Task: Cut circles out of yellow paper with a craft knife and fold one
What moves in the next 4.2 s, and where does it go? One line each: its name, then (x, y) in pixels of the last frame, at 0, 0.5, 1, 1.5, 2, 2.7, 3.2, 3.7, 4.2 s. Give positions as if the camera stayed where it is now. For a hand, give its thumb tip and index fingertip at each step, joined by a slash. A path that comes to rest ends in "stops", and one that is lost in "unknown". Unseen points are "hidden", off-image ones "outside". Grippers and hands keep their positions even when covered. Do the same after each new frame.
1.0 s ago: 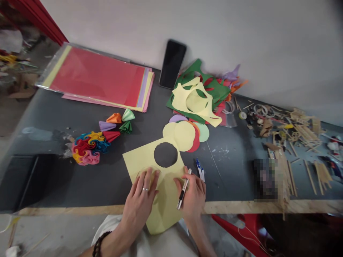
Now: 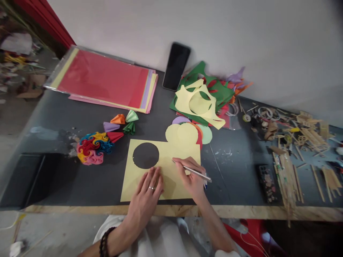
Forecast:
craft knife: (195, 172) (182, 172) (181, 174) (181, 168) (180, 171) (183, 176) (186, 181) (187, 186) (187, 192)
left hand: (158, 189)/(162, 175) (154, 186)/(162, 173) (151, 187)/(162, 172) (152, 186)/(161, 172) (154, 185)/(161, 172) (155, 184)/(163, 171) (155, 184)/(167, 172) (155, 186)/(169, 173) (154, 188)/(169, 173)
right hand: (179, 164)/(173, 159) (168, 168)/(168, 166) (168, 169)/(165, 167) (170, 168)/(166, 166) (170, 169)/(166, 168) (173, 174)/(170, 171) (175, 177)/(173, 173) (177, 179)/(174, 177) (177, 182)/(176, 181)

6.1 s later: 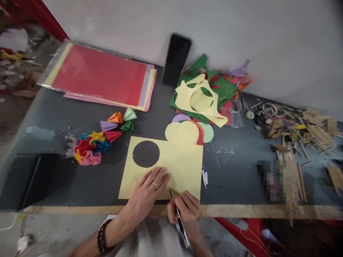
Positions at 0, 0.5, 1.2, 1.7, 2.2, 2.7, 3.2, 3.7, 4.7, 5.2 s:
yellow paper sheet: (162, 169) (162, 171) (163, 176) (160, 172) (145, 178) stops
craft knife: (180, 220) (183, 187) (181, 195) (182, 187) (173, 166) (200, 181) (199, 180) (183, 186) (188, 177) (189, 183)
left hand: (157, 187)/(170, 176) (157, 193)/(169, 181) (160, 200)/(170, 184) (158, 198)/(167, 183) (160, 192)/(170, 178) (165, 193)/(173, 176) (167, 199)/(173, 178) (167, 204)/(177, 187) (157, 183)/(168, 169) (156, 183)/(170, 169)
right hand: (174, 199)/(175, 208) (178, 179)/(178, 166) (180, 189)/(174, 178) (179, 174)/(173, 173) (171, 161)/(161, 158) (183, 173)/(178, 168) (184, 173)/(181, 170) (180, 177)/(173, 170) (177, 173)/(174, 170) (178, 176)/(175, 174)

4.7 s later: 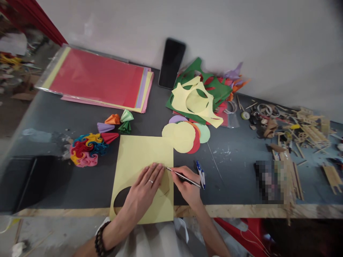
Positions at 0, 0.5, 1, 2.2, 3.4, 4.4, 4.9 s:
yellow paper sheet: (144, 176) (144, 176) (144, 176) (144, 176) (142, 178) (143, 186) (136, 195)
craft knife: (184, 177) (185, 183) (187, 188) (188, 207) (179, 195) (193, 164) (160, 217)
yellow paper circle: hidden hidden hidden hidden (162, 180) (185, 138) (185, 138)
left hand: (154, 183)/(165, 169) (153, 184)/(166, 169) (155, 184)/(168, 171) (160, 187)/(171, 173) (158, 187)/(162, 167) (152, 190)/(160, 177) (133, 187)/(148, 172)
right hand: (174, 173)/(171, 170) (175, 176)/(172, 175) (176, 180)/(174, 178) (179, 191)/(175, 188) (168, 183)/(172, 185) (187, 156)/(192, 157) (154, 221)/(155, 229)

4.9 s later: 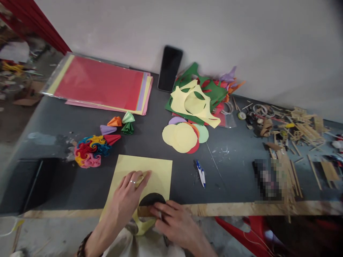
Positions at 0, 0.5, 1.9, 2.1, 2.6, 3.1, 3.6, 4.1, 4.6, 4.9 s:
craft knife: (162, 216) (192, 169) (182, 164) (183, 165) (185, 168) (187, 169) (186, 171) (188, 177) (188, 180) (189, 184)
left hand: (136, 188)/(150, 173) (154, 189)/(164, 173) (157, 184)/(167, 170) (157, 184)/(167, 170) (157, 184)/(167, 170) (157, 183)/(170, 170) stops
right hand: (157, 220)/(158, 228) (178, 167)/(175, 169) (172, 163)/(169, 164) (172, 165)/(169, 166) (175, 166)/(173, 166) (177, 169)/(173, 167) (176, 169)/(172, 167) (176, 171)/(176, 171) (177, 174)/(177, 174) (178, 176)/(176, 175)

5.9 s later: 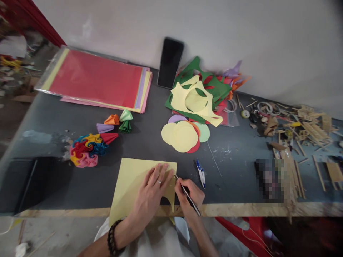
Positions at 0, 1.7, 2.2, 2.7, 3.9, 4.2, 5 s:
yellow paper sheet: (143, 199) (143, 199) (143, 199) (145, 201) (145, 186) (144, 188) (144, 190)
craft knife: (188, 196) hidden hidden hidden (179, 201) (183, 216) (184, 223)
left hand: (157, 186)/(173, 172) (144, 188)/(164, 170) (145, 187)/(163, 174) (146, 185)/(163, 172) (140, 174)/(151, 158) (136, 173)/(149, 155) (135, 174)/(146, 156)

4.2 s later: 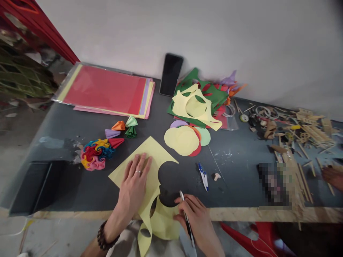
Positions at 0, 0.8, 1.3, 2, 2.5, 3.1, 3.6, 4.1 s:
yellow paper sheet: (150, 188) (150, 191) (150, 192) (164, 189) stops
craft knife: (187, 218) (189, 226) (181, 234) (183, 175) (173, 156) (167, 156) (168, 158) (170, 162)
left hand: (141, 175)/(153, 158) (140, 176)/(150, 160) (142, 177)/(150, 162) (149, 183)/(152, 172) (149, 179)/(154, 164) (144, 177)/(152, 161) stops
right hand: (181, 209)/(181, 214) (179, 216)/(184, 216) (179, 220)/(169, 228) (186, 171)/(175, 169) (159, 154)/(155, 153) (156, 156)/(157, 160) (156, 156)/(157, 162) (157, 158)/(161, 165)

